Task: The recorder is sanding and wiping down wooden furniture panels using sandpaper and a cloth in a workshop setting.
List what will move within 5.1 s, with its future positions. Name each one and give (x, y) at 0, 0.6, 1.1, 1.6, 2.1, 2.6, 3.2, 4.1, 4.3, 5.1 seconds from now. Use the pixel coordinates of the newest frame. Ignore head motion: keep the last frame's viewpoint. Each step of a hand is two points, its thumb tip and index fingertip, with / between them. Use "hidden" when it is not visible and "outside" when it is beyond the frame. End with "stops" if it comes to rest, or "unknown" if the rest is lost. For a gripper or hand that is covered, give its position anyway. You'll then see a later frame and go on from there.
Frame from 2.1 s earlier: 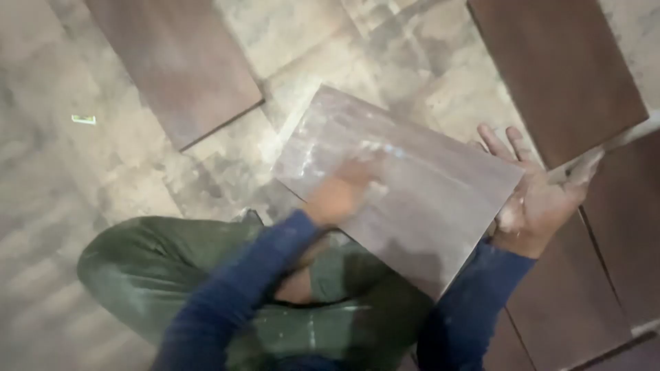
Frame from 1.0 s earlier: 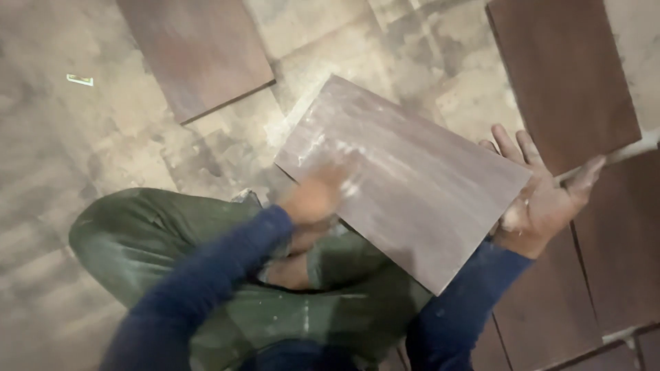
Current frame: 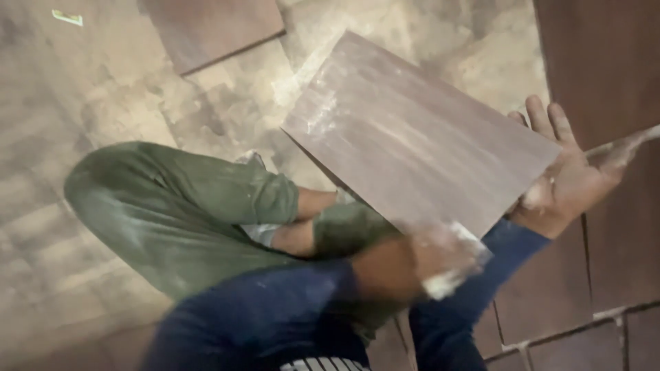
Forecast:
brown wooden panel: (418, 139) (413, 161) (417, 149) (404, 169) (381, 146) (345, 141) (380, 148) (401, 174) (393, 175) (403, 150)
folded pink sandpaper: (454, 260) (282, 125) (310, 109) (303, 113) (258, 89) (199, 87) (235, 67) (266, 72) (263, 81) (270, 79)
left hand: (390, 261)/(402, 256) (287, 145)/(282, 117) (302, 124)/(299, 107) (284, 101)/(300, 115) (236, 105)/(247, 98) (186, 103)/(188, 77) (215, 96)/(233, 78) (237, 77)/(257, 84) (255, 92)/(257, 87) (257, 94)/(269, 85)
right hand: (641, 152)/(563, 123) (578, 160)/(540, 146) (522, 154)/(515, 157) (503, 177)/(493, 186) (488, 189)/(497, 176) (452, 198)/(476, 181) (526, 213)/(543, 191) (643, 266)/(580, 241) (632, 231)/(581, 217) (617, 146)/(581, 155)

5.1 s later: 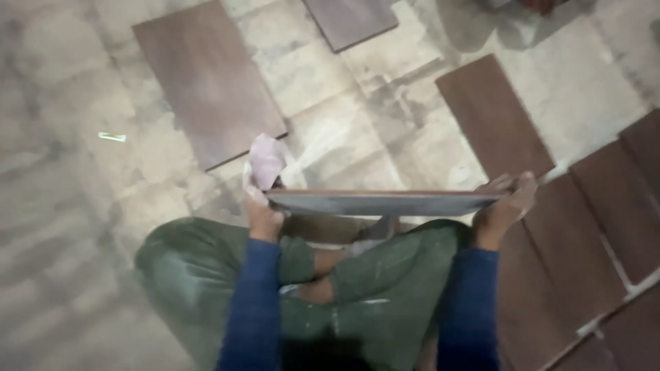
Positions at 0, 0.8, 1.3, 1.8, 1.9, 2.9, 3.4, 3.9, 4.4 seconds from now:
brown wooden panel: (379, 202) (383, 194) (377, 220) (394, 219) (395, 217) (379, 201) (380, 206) (380, 212) (375, 206)
folded pink sandpaper: (266, 161) (258, 160) (241, 156) (242, 133) (230, 136) (289, 158) (270, 151) (300, 177) (285, 161)
left hand: (256, 173)/(265, 166) (253, 172)/(255, 155) (221, 164)/(240, 163) (224, 142)/(237, 132) (225, 145)/(236, 136) (293, 183)/(298, 147) (281, 165)/(274, 141) (310, 191)/(303, 166) (294, 181)/(287, 154)
right hand: (528, 178)/(508, 188) (520, 167)/(495, 177) (452, 243)/(477, 230) (459, 311)/(478, 306) (449, 278)/(467, 273) (416, 258)/(429, 250) (410, 277)/(421, 266) (417, 295)/(423, 269) (402, 268)/(420, 261)

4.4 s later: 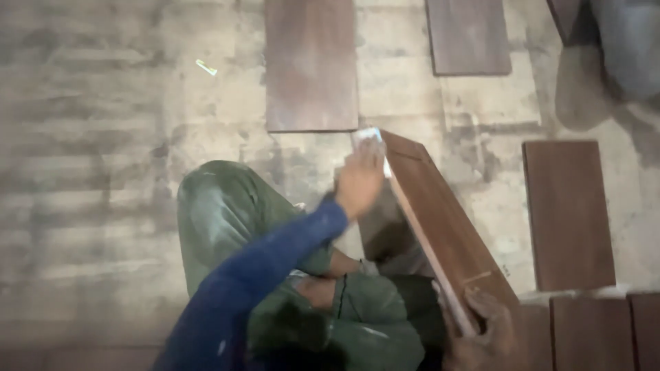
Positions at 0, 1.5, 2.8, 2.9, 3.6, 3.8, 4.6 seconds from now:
brown wooden panel: (443, 225) (466, 219) (470, 228) (464, 222) (449, 217) (442, 216) (430, 213)
folded pink sandpaper: (371, 147) (438, 316) (416, 269) (430, 318) (380, 182) (411, 246) (366, 152)
left hand: (370, 169)/(376, 141) (395, 341)/(423, 326) (395, 293)/(424, 270) (386, 311)/(404, 298) (378, 223)/(394, 191) (384, 256)/(412, 228) (363, 164)/(369, 139)
right hand: (447, 294)/(469, 296) (476, 295)/(514, 279) (454, 285)/(511, 275) (458, 284)/(508, 272) (436, 279)/(494, 268) (436, 281)/(495, 268) (429, 284)/(483, 273)

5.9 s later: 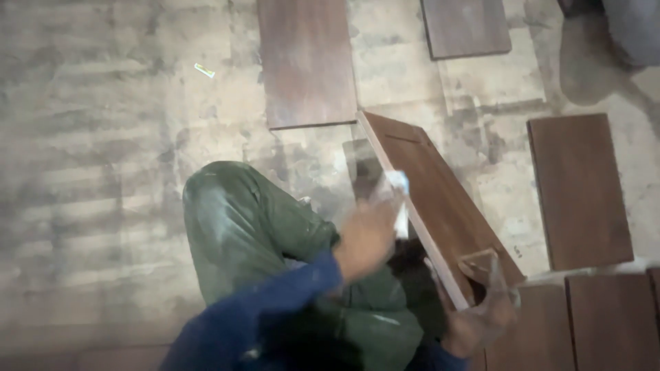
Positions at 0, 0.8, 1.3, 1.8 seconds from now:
brown wooden panel: (441, 202) (462, 200) (468, 213) (465, 207)
folded pink sandpaper: (393, 198) (462, 300) (430, 252) (410, 213)
left hand: (384, 226)/(394, 198) (436, 321)/(462, 297) (419, 304)/(444, 267) (388, 237)/(405, 204)
right hand: (438, 272)/(494, 256) (477, 271)/(520, 253) (456, 268)/(512, 251) (448, 266)/(503, 249)

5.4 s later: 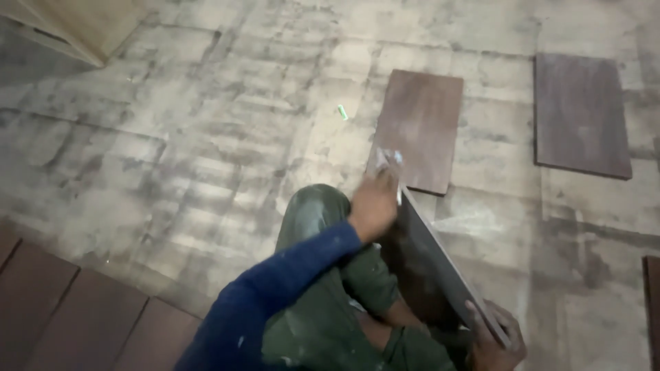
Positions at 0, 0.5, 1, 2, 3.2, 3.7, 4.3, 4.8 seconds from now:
brown wooden panel: (435, 268) hidden hidden (427, 241) (424, 235) (427, 251) (424, 235) (426, 235)
folded pink sandpaper: (388, 167) (380, 169) (379, 165) (466, 299) (461, 294) (492, 340) (468, 299) (430, 236)
left hand: (390, 196)/(396, 166) (380, 191)/(383, 165) (385, 201)/(389, 181) (442, 319)/(463, 300) (448, 325)/(476, 310) (461, 353)/(489, 339) (441, 320)/(457, 298) (417, 259)/(434, 237)

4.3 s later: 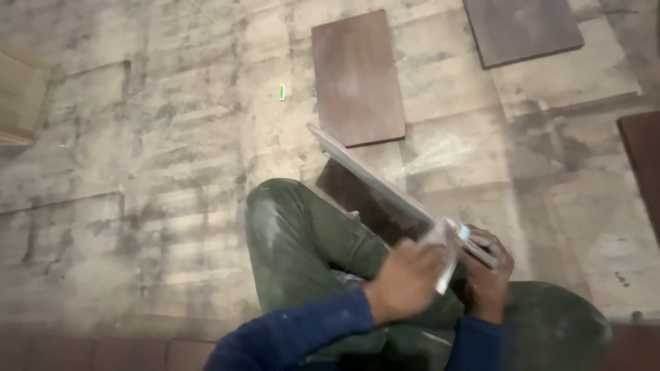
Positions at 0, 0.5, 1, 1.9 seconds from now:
brown wooden panel: (390, 198) (391, 198) (390, 198) (390, 214)
folded pink sandpaper: (447, 247) (390, 200) (454, 258) (275, 138)
left hand: (427, 277)/(436, 250) (386, 227)/(393, 199) (436, 283)/(456, 255) (291, 150)/(289, 150)
right hand: (455, 246)/(461, 237) (451, 240)/(463, 233) (461, 252)/(467, 243) (464, 259)/(467, 252)

